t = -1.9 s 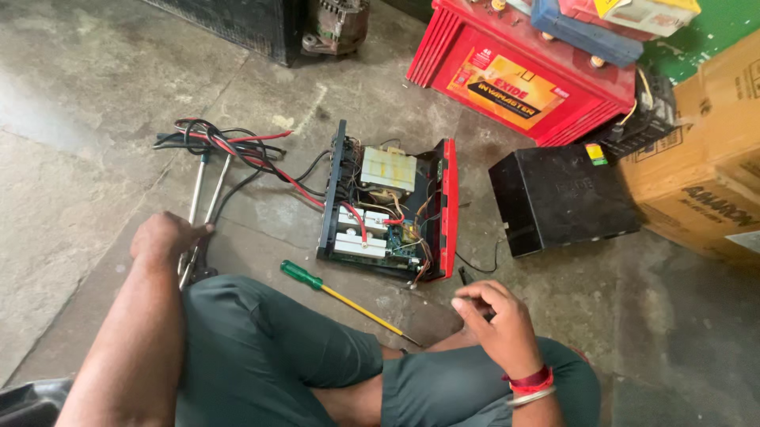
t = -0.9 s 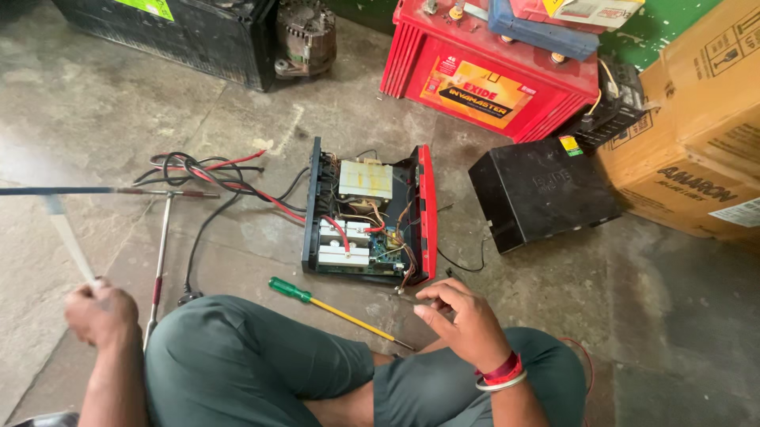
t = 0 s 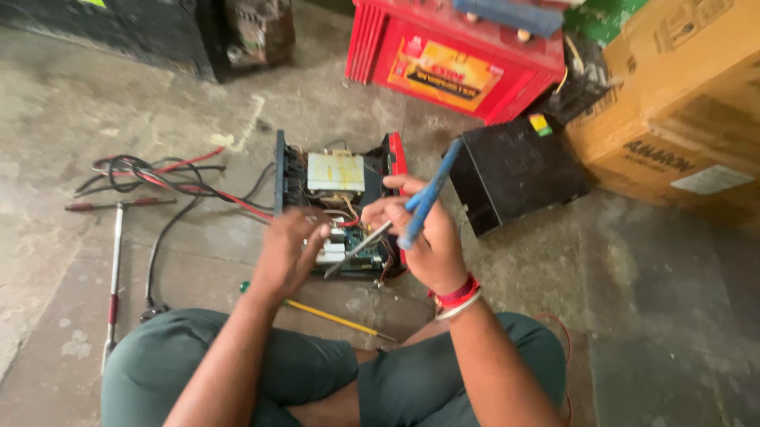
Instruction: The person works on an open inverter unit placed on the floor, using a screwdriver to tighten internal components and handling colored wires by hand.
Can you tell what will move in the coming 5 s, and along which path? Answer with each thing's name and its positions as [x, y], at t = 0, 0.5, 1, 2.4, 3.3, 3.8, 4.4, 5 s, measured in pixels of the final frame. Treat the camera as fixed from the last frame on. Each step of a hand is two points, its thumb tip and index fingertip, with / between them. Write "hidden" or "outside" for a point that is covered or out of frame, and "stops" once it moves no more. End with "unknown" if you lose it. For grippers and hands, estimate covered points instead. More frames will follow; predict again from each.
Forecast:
blue T-handle socket wrench: [410, 208] [390, 213] [376, 216] [344, 204] [340, 200] [347, 198] [340, 189] [318, 201]
left hand: [326, 236]/[332, 225] [320, 244]/[295, 210] [312, 232]/[302, 213] [314, 237]/[297, 216] [311, 230]/[298, 209] [291, 242]/[303, 215] [297, 237]/[306, 214] [300, 238]/[306, 220]
right hand: [390, 206]/[388, 181] [368, 215]/[367, 195] [355, 217]/[354, 196] [330, 212]/[324, 201] [324, 208]/[328, 198] [337, 204]/[335, 152] [329, 176]/[348, 167] [338, 203]/[342, 171]

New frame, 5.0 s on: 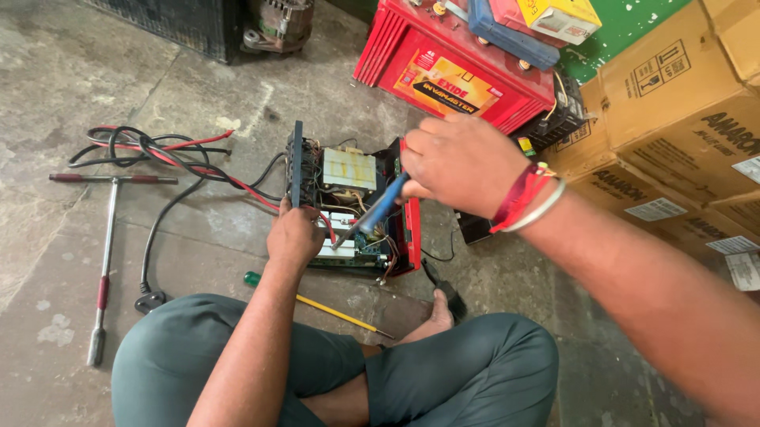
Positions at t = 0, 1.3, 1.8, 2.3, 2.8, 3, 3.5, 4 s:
blue T-handle socket wrench: [389, 196] [393, 189] [385, 198] [384, 209] [368, 196] [363, 179] [358, 168] [359, 212]
left hand: [314, 229]/[319, 211] [308, 231]/[316, 209] [306, 229]/[307, 221] [309, 234]/[307, 233] [310, 212]/[313, 207] [302, 208]/[318, 186] [335, 209]/[337, 198] [330, 221]/[334, 212]
right hand: [409, 200]/[420, 168] [394, 167]/[379, 117] [379, 213]/[387, 180] [372, 186]/[403, 189] [373, 202]/[390, 192] [363, 185]/[376, 176] [347, 176]/[366, 157] [350, 219]/[346, 212]

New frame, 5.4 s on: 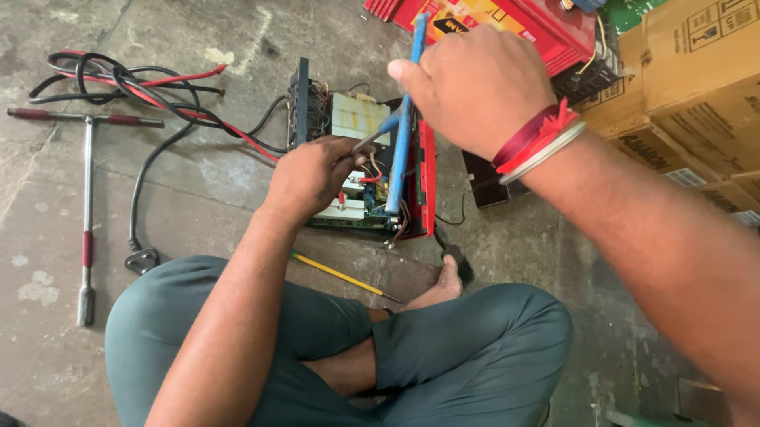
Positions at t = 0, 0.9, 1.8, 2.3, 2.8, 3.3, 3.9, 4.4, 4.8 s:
blue T-handle socket wrench: [401, 119] [392, 99] [397, 110] [387, 114] [371, 99] [369, 88] [373, 93] [407, 120] [417, 131]
left hand: [361, 160]/[362, 151] [355, 154]/[355, 151] [359, 161]/[356, 153] [347, 166]/[344, 144] [304, 181]/[294, 170] [301, 180]/[290, 164] [335, 174]/[329, 143] [385, 165]/[383, 154] [391, 172]/[394, 154]
right hand: [400, 77]/[434, 69] [414, 110]/[385, 43] [407, 129]/[413, 87] [400, 145]/[368, 91] [356, 116]/[403, 85] [338, 82]/[399, 88] [355, 91]/[382, 86] [437, 126]/[431, 115] [454, 128]/[443, 128]

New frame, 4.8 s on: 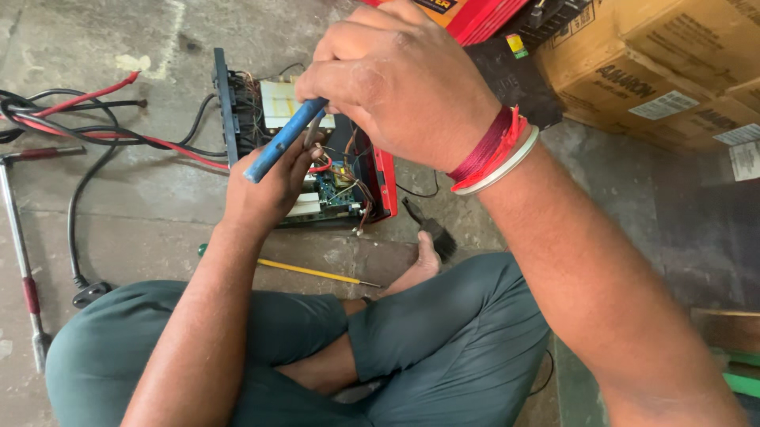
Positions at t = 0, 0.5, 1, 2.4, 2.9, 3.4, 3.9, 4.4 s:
blue T-handle socket wrench: [318, 107] [323, 110] [341, 98] [331, 85] [349, 84] [331, 82] [335, 94] [334, 78]
left hand: [317, 155]/[318, 135] [313, 152]/[305, 153] [321, 153]/[308, 152] [326, 129]/[317, 132] [356, 112]/[336, 121] [348, 109]/[333, 97] [344, 116]/[328, 104] [345, 113]/[325, 98]
right hand: [334, 97]/[319, 98] [342, 97]/[322, 102] [354, 99]/[343, 107] [338, 78]/[314, 69] [351, 85]/[327, 70] [352, 48]/[308, 33] [345, 85]/[352, 53] [337, 93]/[367, 70]

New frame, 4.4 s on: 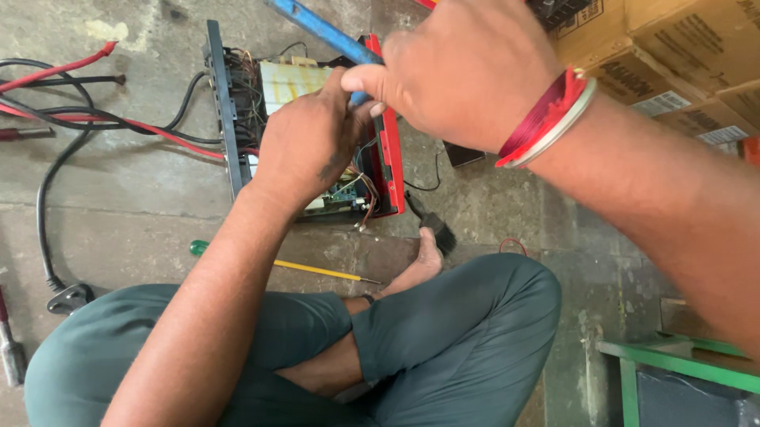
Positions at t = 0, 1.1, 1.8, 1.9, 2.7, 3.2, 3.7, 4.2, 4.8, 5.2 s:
blue T-handle socket wrench: [368, 69] [364, 71] [380, 87] [380, 87] [377, 63] [369, 70] [342, 47] [322, 92] [367, 35] [386, 73]
left hand: [375, 109]/[350, 90] [352, 130]/[341, 126] [285, 165]/[286, 154] [285, 166]/[290, 153] [281, 167]/[291, 149] [305, 174]/[295, 154] [318, 173]/[303, 149] [314, 172]/[301, 146] [304, 174]/[297, 147] [299, 176]/[299, 150]
right hand: [377, 90]/[411, 63] [397, 90]/[358, 60] [359, 125]/[388, 67] [353, 114]/[393, 65] [347, 101]/[374, 50] [353, 88]/[382, 66] [324, 56]/[349, 39] unknown

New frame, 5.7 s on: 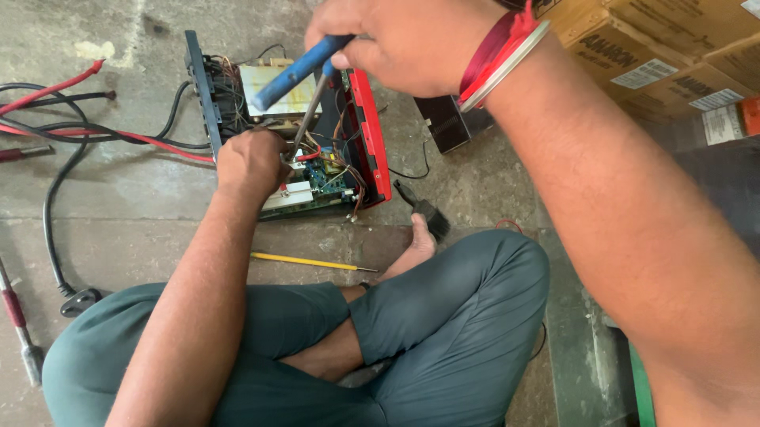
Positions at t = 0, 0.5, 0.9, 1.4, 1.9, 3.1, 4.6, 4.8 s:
blue T-handle socket wrench: [329, 57] [334, 64] [330, 61] [315, 58] [317, 53] [309, 32] [244, 118] [236, 126]
left hand: [284, 171]/[283, 151] [291, 174]/[286, 153] [296, 175]/[282, 157] [307, 172]/[285, 154] [306, 172]/[280, 156] [295, 166]/[279, 142] [244, 179]/[229, 145] [247, 177]/[226, 141]
right hand: [337, 62]/[320, 48] [351, 63]/[310, 60] [328, 75]/[312, 34] [287, 58]/[322, 46] [273, 44]/[306, 30] [273, 24]/[301, 25] [244, 138]/[230, 106] [239, 147]/[228, 119]

